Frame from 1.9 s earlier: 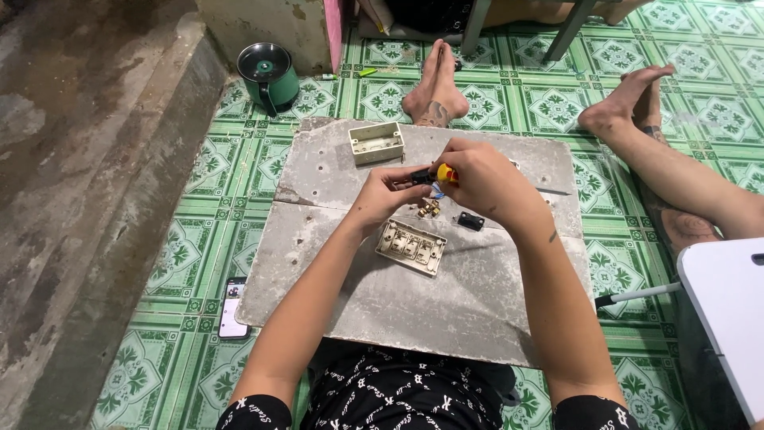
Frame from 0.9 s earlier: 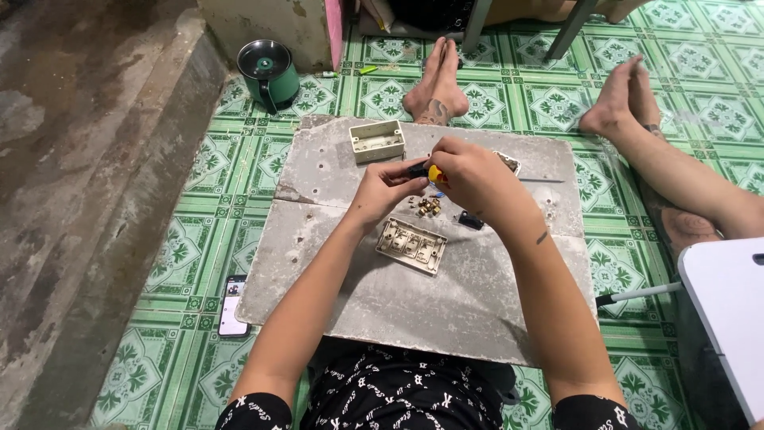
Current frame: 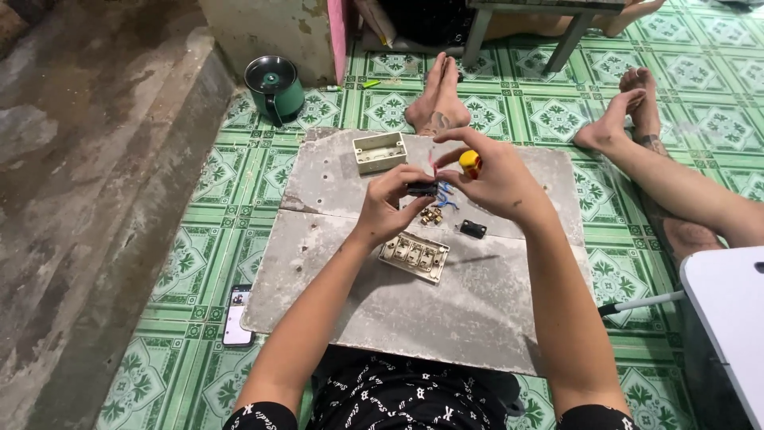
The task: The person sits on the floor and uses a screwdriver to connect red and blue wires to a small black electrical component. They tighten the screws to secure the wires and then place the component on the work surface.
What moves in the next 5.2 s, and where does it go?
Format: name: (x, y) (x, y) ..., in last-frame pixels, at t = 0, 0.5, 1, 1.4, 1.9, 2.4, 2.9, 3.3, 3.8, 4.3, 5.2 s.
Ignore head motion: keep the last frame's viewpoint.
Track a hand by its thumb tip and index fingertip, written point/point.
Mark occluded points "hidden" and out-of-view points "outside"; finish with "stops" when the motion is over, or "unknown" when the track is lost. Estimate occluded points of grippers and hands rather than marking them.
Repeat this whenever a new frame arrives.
yellow and red screwdriver: (470, 162) (471, 159) (469, 160) (500, 146) (590, 189) (555, 190) (555, 196) (505, 199) (507, 192) (505, 189) (496, 200)
small black electrical component: (421, 189) (424, 190) (422, 189) (415, 187) (431, 200) (435, 205) (436, 205) (427, 200) (424, 200) (425, 203) (422, 207)
short red wire: (432, 162) (436, 166) (434, 159) (430, 160) (452, 176) (455, 180) (453, 180) (443, 172) (438, 172) (439, 176) (439, 182)
left hand: (438, 197)/(437, 177) (434, 202)/(431, 180) (434, 199)/(432, 182) (429, 197)/(426, 180) (433, 216)/(442, 192) (444, 220)/(447, 200) (441, 220)/(448, 199) (440, 214)/(441, 192) (433, 216)/(437, 194) (434, 218)/(437, 198) (435, 223)/(435, 204)
right hand: (439, 179)/(432, 142) (435, 178)/(431, 151) (437, 173)/(434, 153) (462, 157)/(460, 140) (714, 150)/(667, 161) (641, 147)/(606, 165) (581, 204)/(592, 184) (503, 218)/(520, 184) (511, 202)/(538, 157) (516, 201)/(539, 150) (498, 211)/(511, 177)

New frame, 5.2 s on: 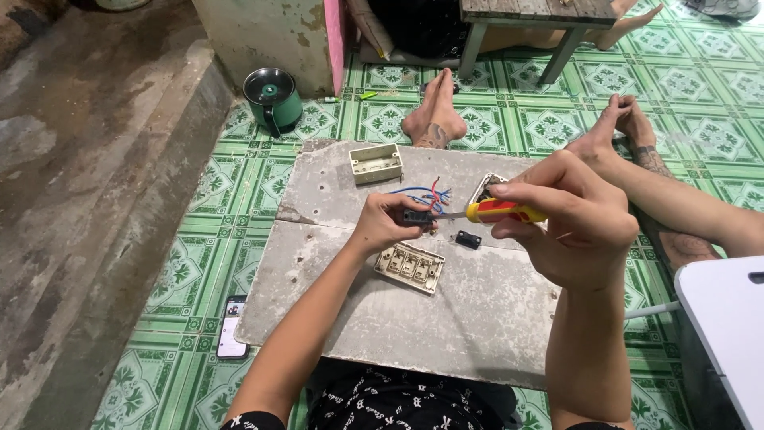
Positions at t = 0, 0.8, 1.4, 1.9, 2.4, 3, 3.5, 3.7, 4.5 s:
yellow and red screwdriver: (487, 211) (491, 219) (493, 201) (491, 196) (481, 186) (484, 175) (488, 174) (493, 164) (488, 168)
small black electrical component: (417, 217) (426, 217) (427, 213) (419, 210) (416, 209) (415, 204) (416, 206) (411, 202) (416, 208)
short red wire: (433, 192) (449, 197) (446, 187) (436, 185) (430, 181) stops
left hand: (429, 233)/(429, 214) (432, 231)/(439, 216) (440, 227)/(442, 207) (433, 225)/(434, 205) (431, 220)/(428, 201) (429, 217)/(427, 195) (429, 219)/(428, 197) (428, 217)/(426, 194) (432, 218)/(431, 199)
right hand: (489, 222)/(502, 189) (479, 245)/(500, 195) (485, 211)/(504, 174) (499, 201)/(512, 166) (479, 186)/(493, 160) (492, 172)/(491, 137) (483, 170)/(498, 131) (503, 161)/(527, 109) (485, 165)/(510, 123)

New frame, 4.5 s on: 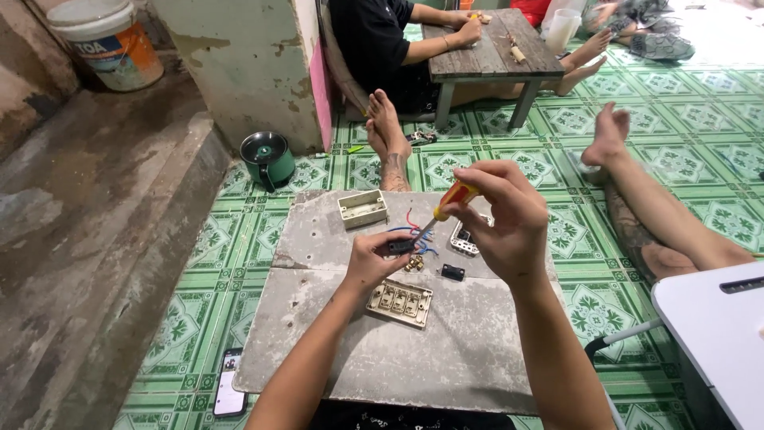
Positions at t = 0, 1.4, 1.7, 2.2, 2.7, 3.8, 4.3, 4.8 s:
yellow and red screwdriver: (448, 204) (437, 234) (433, 235) (433, 228) (432, 216) stops
right hand: (446, 202)/(459, 167) (422, 241)/(436, 210) (429, 238)/(436, 217) (429, 230)/(429, 210) (437, 218)/(443, 191) (437, 213)/(441, 189) (444, 212)/(440, 185) (430, 215)/(441, 187)

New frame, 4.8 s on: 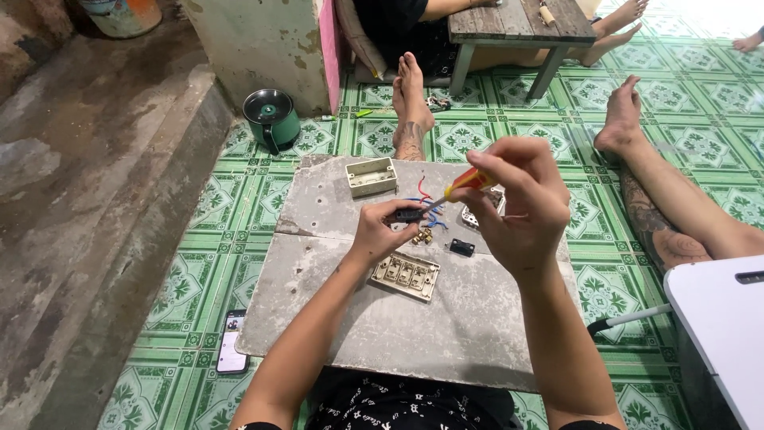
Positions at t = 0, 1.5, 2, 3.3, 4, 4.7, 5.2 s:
yellow and red screwdriver: (461, 185) (461, 180) (461, 191) (524, 191) (446, 211) (507, 234) (490, 226)
small black electrical component: (408, 215) (408, 216) (403, 209) (414, 221) (410, 213) (421, 232) (420, 232)
short red wire: (420, 189) (422, 195) (423, 192) (434, 214) (429, 214) hidden hidden
left hand: (420, 223)/(422, 207) (421, 224)/(422, 210) (417, 220)/(418, 204) (424, 229)/(430, 210) (422, 223)/(420, 202) (427, 244)/(441, 229) (431, 240)/(441, 225)
right hand: (454, 185)/(471, 154) (466, 171)/(471, 139) (441, 192)/(429, 174) (479, 182)/(476, 173) (431, 221)/(425, 210) (551, 231)/(551, 246) (530, 213)/(532, 230)

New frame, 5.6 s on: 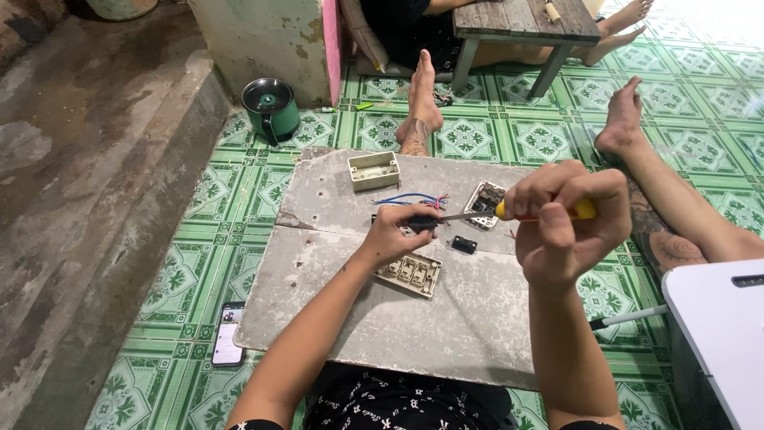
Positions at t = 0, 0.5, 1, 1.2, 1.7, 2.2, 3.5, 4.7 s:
yellow and red screwdriver: (507, 211) (506, 207) (501, 200) (482, 199) (486, 197) (476, 191) (479, 182) (476, 175)
small black electrical component: (421, 222) (421, 220) (416, 215) stops
left hand: (436, 234)/(441, 219) (436, 231)/(441, 216) (432, 224)/(436, 209) (427, 219)/(427, 199) (426, 219)/(429, 201) (425, 218)/(427, 199) (425, 219)/(428, 203) (425, 220)/(431, 205)
right hand: (548, 201)/(560, 209) (551, 188)/(563, 199) (536, 188)/(559, 190) (495, 182)/(499, 187) (472, 199)/(499, 158) (465, 199)/(499, 164) (516, 194)/(501, 143) (517, 166)/(503, 128)

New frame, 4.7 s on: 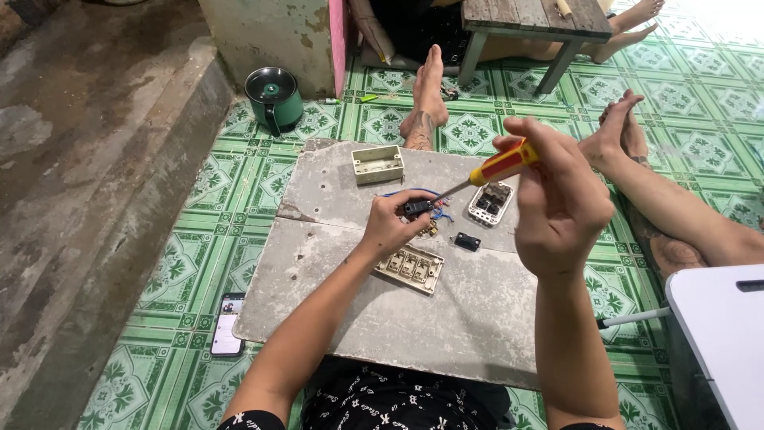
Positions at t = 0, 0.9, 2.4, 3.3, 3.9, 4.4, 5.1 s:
yellow and red screwdriver: (489, 171) (489, 179) (446, 200) stops
left hand: (431, 216)/(437, 201) (432, 218)/(438, 203) (430, 209)/(425, 198) (433, 211)/(425, 197) (429, 214)/(428, 196) (428, 210)/(424, 195) (417, 210)/(416, 195)
right hand: (532, 163)/(520, 123) (521, 183)/(499, 137) (430, 208)/(435, 205) (433, 203)/(433, 201) (432, 205)/(432, 203) (430, 202)/(431, 200) (433, 200)/(427, 194)

